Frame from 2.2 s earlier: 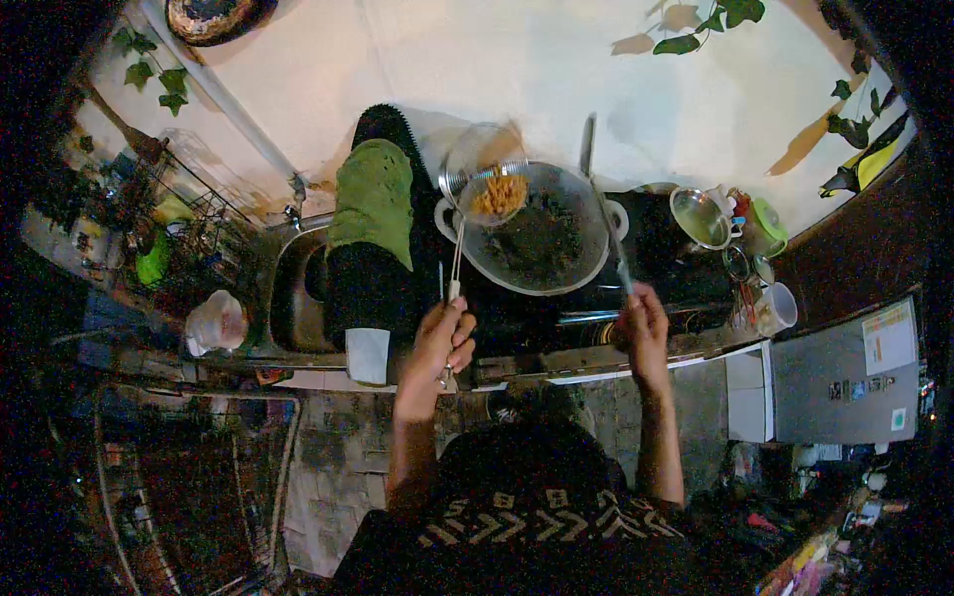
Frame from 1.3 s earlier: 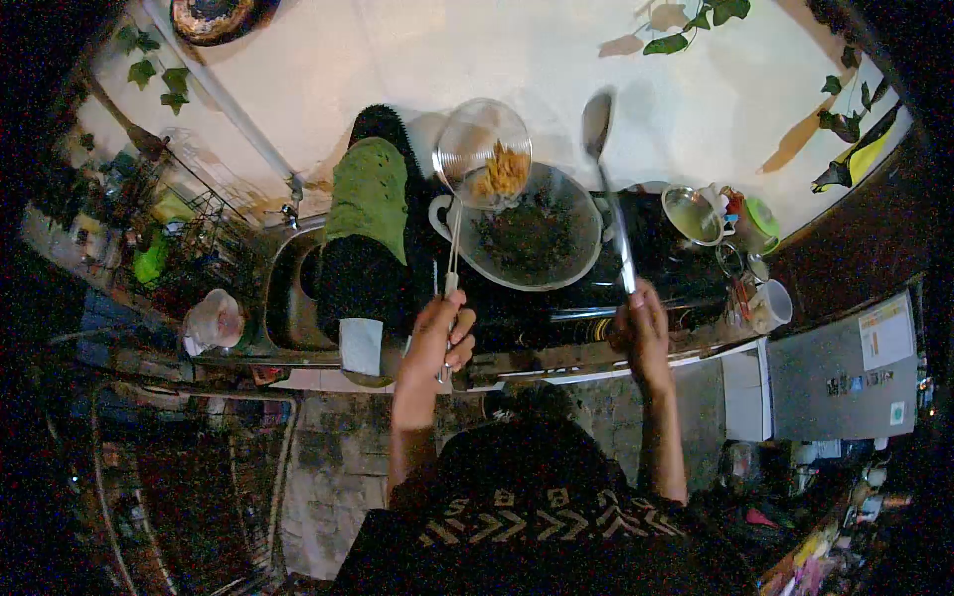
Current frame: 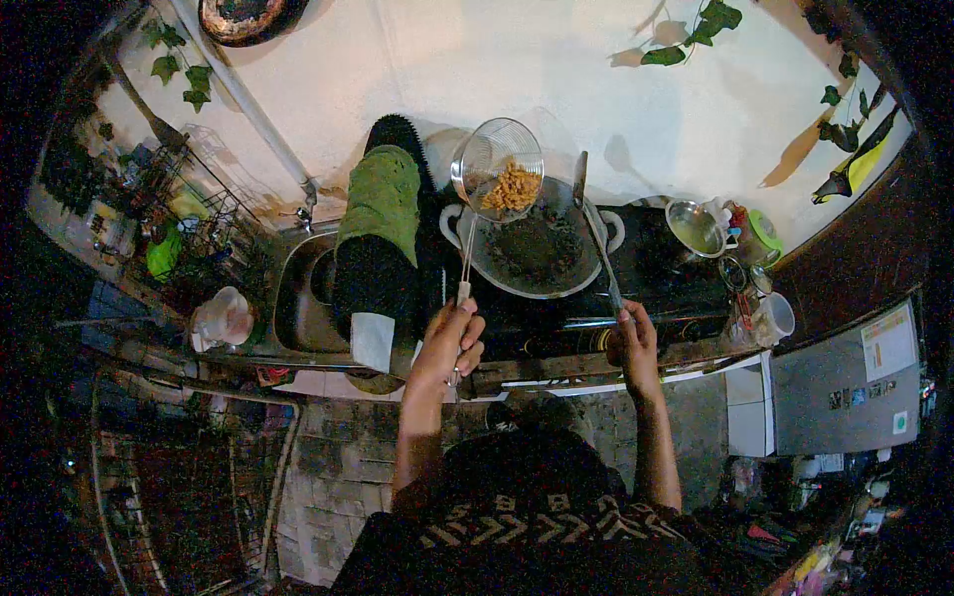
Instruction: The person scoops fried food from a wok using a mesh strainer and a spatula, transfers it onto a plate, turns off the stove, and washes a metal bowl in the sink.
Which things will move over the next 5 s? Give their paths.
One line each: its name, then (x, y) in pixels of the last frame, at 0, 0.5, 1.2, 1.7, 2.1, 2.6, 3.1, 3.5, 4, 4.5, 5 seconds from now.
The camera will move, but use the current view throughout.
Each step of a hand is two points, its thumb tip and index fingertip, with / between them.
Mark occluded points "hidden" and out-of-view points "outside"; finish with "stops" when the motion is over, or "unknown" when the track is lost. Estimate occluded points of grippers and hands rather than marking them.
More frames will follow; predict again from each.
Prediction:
metal mesh strainer: (498, 168) (500, 183) (511, 194) (508, 194) (497, 181) (485, 183) (471, 184) (472, 186) stops
long metal spatula: (595, 235) (591, 246) (578, 254) (583, 255) (583, 271) (586, 265) (554, 271) (556, 272) (568, 258) (549, 270) (550, 281)
left hand: (472, 301)/(470, 318) (473, 309)/(474, 327) (488, 312)/(494, 324) (484, 311)/(492, 321) (471, 303)/(480, 312) (466, 302)/(471, 313) (456, 305)/(463, 318) (456, 307)/(463, 318) (462, 311)/(467, 323) (461, 305)/(466, 320) (463, 304)/(469, 316)
right hand: (622, 314)/(614, 310) (614, 318)/(610, 314) (607, 313)/(602, 310) (607, 313)/(602, 310) (618, 325)/(617, 316) (623, 304)/(622, 287) (593, 305)/(592, 292) (599, 315)/(599, 300) (602, 300)/(601, 287) (586, 311)/(586, 295) (588, 339)/(587, 319)

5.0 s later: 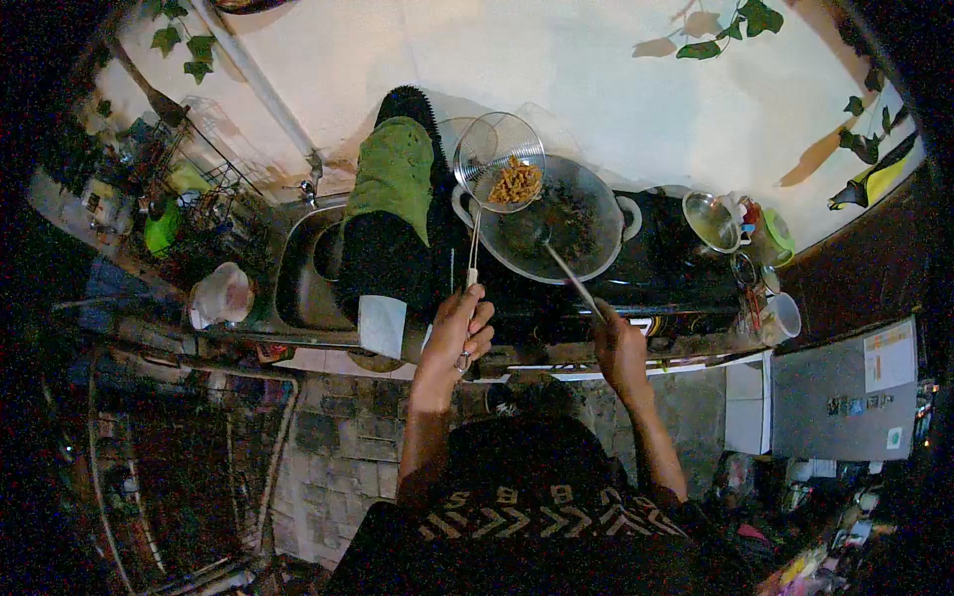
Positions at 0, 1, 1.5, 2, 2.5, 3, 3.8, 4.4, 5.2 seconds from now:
metal mesh strainer: (499, 162) (495, 164) (502, 164) (493, 165) (496, 163) (497, 164) (494, 164) (496, 161) (522, 174)
long metal spatula: (565, 267) (585, 246) (569, 258) (567, 270) (563, 281) (563, 284) (562, 284) (589, 268) (615, 197)
right hand: (601, 329)/(601, 307) (618, 297)/(620, 282) (607, 299)/(607, 283) (609, 333)/(607, 309) (606, 349)/(601, 324) (603, 356)/(601, 327) (602, 354)/(601, 328) (644, 312)/(639, 299) (650, 294)/(657, 265)

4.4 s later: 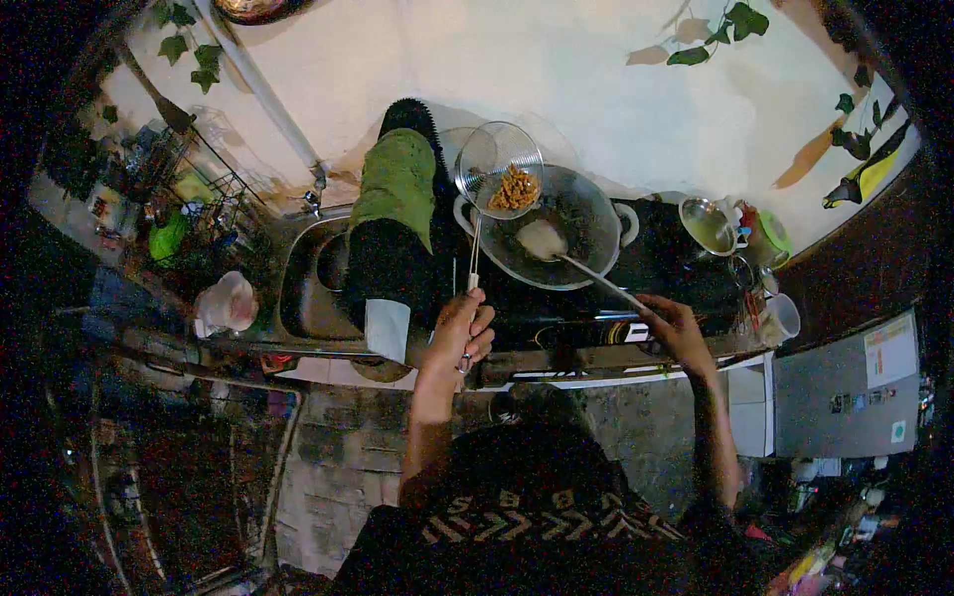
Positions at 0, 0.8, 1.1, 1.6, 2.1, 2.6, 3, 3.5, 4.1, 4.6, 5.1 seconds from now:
metal mesh strainer: (498, 170) (522, 182) (524, 189) (526, 188) (549, 178) (778, 293) (849, 421) (848, 529) outside outside outside
long metal spatula: (589, 273) (612, 202) (615, 226) (620, 242) (643, 252) (771, 381) (790, 495) (786, 562) (755, 566) (749, 579) (751, 581)
left hand: (477, 290)/(481, 305) (498, 296)/(493, 315) (498, 299)/(493, 317) (500, 297)/(496, 313) (519, 306)/(524, 318) (711, 382)/(710, 394) (792, 448)/(787, 458) (820, 512)/(814, 517) (794, 578)/(791, 573) (775, 587)/(778, 581) (775, 588)/(779, 582)
right hand: (644, 313)/(638, 301) (648, 295)/(654, 267) (631, 310)/(632, 294) (634, 315)/(632, 300) (661, 335)/(653, 333) (753, 454)/(747, 442) (758, 536)/(755, 526) (762, 577)/(761, 566) (738, 579)/(738, 570) (737, 588)/(735, 582) (740, 589)/(736, 585)

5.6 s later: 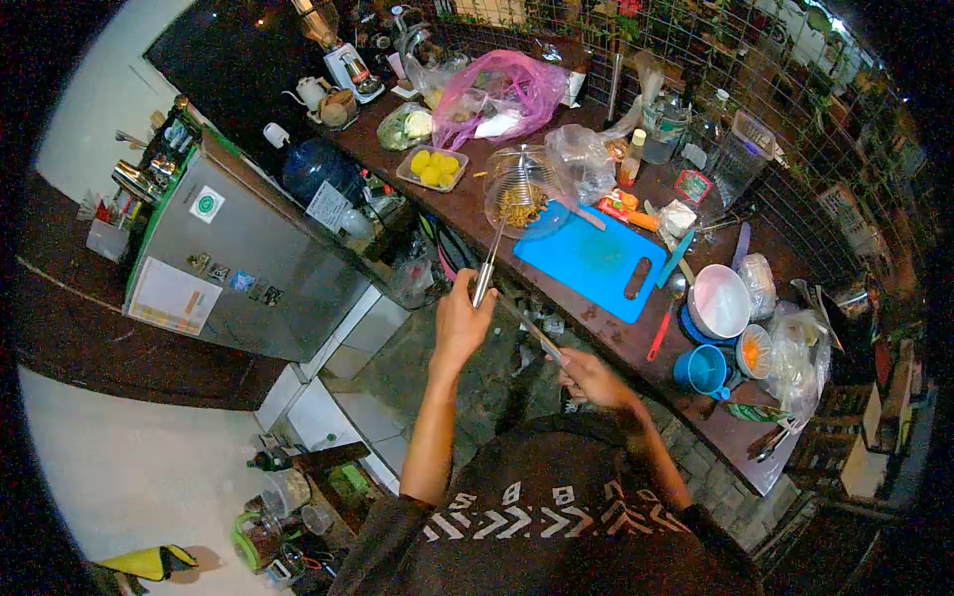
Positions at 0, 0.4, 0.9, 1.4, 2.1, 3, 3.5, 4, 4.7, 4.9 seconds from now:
metal mesh strainer: (516, 183) (522, 184) (507, 178) (510, 175) (510, 174) (518, 169) (504, 158) (429, 188) (341, 406) (333, 463)
long metal spatula: (529, 326) (569, 318) (566, 252) (557, 235) (544, 234) (554, 249) (565, 225) (530, 262) (462, 368) (448, 367)
left hand: (493, 289)/(479, 281) (493, 280)/(479, 275) (487, 278)/(496, 285) (499, 290)/(507, 296) (497, 288)/(497, 297) (515, 285)/(515, 298) (519, 271)/(518, 282) (475, 318)/(489, 318) (447, 469)/(460, 477) (443, 518)/(453, 525)
right hand: (562, 360)/(549, 362) (617, 374)/(602, 368) (604, 320)/(584, 316) (591, 279)/(572, 280) (586, 286)/(570, 283) (591, 296)/(587, 284) (601, 281)/(594, 273) (585, 323)/(581, 300) (520, 401)/(518, 384) (513, 402)/(511, 391)

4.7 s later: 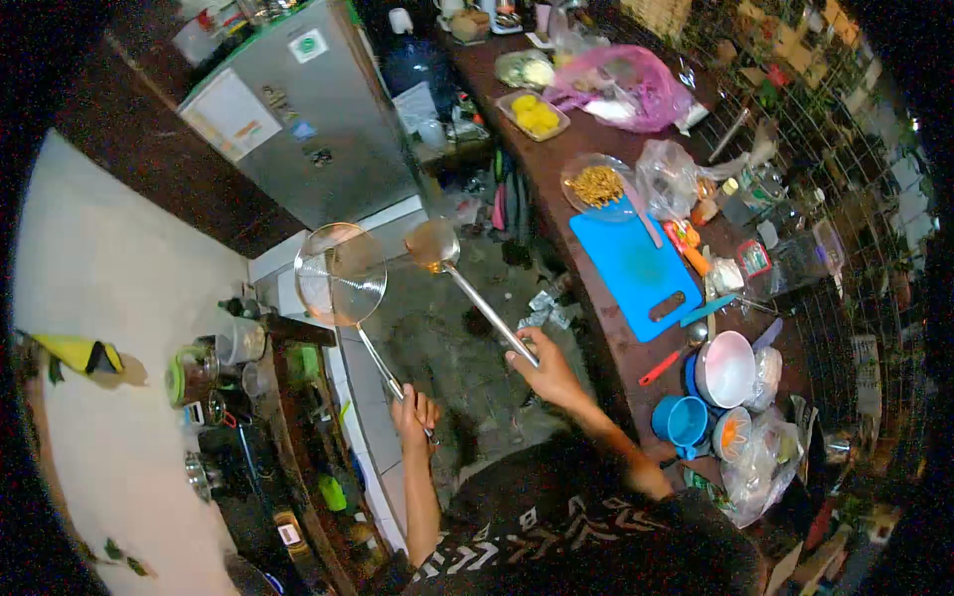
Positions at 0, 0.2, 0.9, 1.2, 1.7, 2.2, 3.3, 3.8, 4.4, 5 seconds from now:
metal mesh strainer: (340, 274) (302, 325) (478, 163) (490, 150) (440, 164) (349, 275) outside (243, 567) (238, 535) (224, 556)
long metal spatula: (473, 295) (461, 286) (634, 228) (640, 227) (636, 228) (539, 229) (292, 551) (269, 566) (273, 542) (243, 556)
left hand: (407, 384)/(414, 398) (376, 431)/(382, 442) (483, 303)/(479, 315) (498, 278)/(495, 291) (453, 295)/(449, 309) (406, 367)/(427, 379) outside (337, 587)/(336, 582) (338, 569)/(327, 570) (327, 575)/(319, 572)
right hand: (509, 353)/(516, 337) (504, 350)/(507, 339) (658, 284)/(659, 258) (668, 295)/(672, 266) (660, 287)/(664, 265) (545, 310)/(540, 288) (348, 576)/(345, 565) outside/(327, 590) (323, 566)/(322, 556) (300, 577)/(294, 569)

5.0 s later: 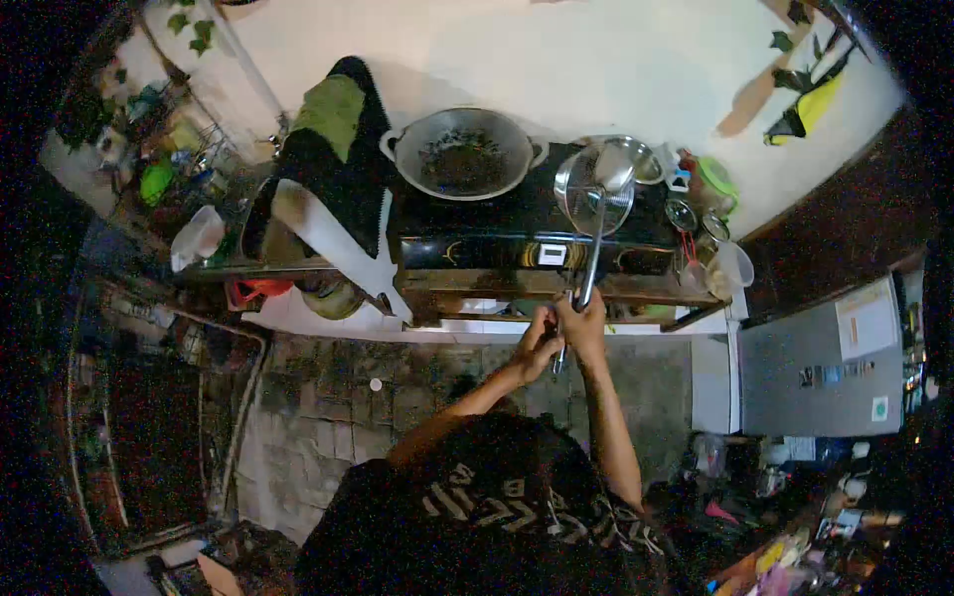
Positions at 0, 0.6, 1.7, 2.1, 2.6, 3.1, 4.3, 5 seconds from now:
metal mesh strainer: (593, 189) (601, 185) (459, 147) (441, 150) (442, 144) (443, 139) stops
long metal spatula: (598, 226) (612, 216) (474, 157) (465, 154) (482, 168) (479, 172) (481, 167) (494, 155)
left hand: (553, 336)/(550, 319) (468, 258)/(453, 260) (484, 240)/(496, 254) (474, 217)/(484, 230) (470, 224)/(486, 232) (468, 235)/(484, 234) stops
right hand: (558, 298)/(568, 292) (574, 296)/(586, 285) (479, 209)/(493, 201) (469, 196)/(490, 199) (503, 174)/(523, 182) (496, 186)/(505, 188) (499, 192)/(507, 180) (517, 180)/(522, 172)

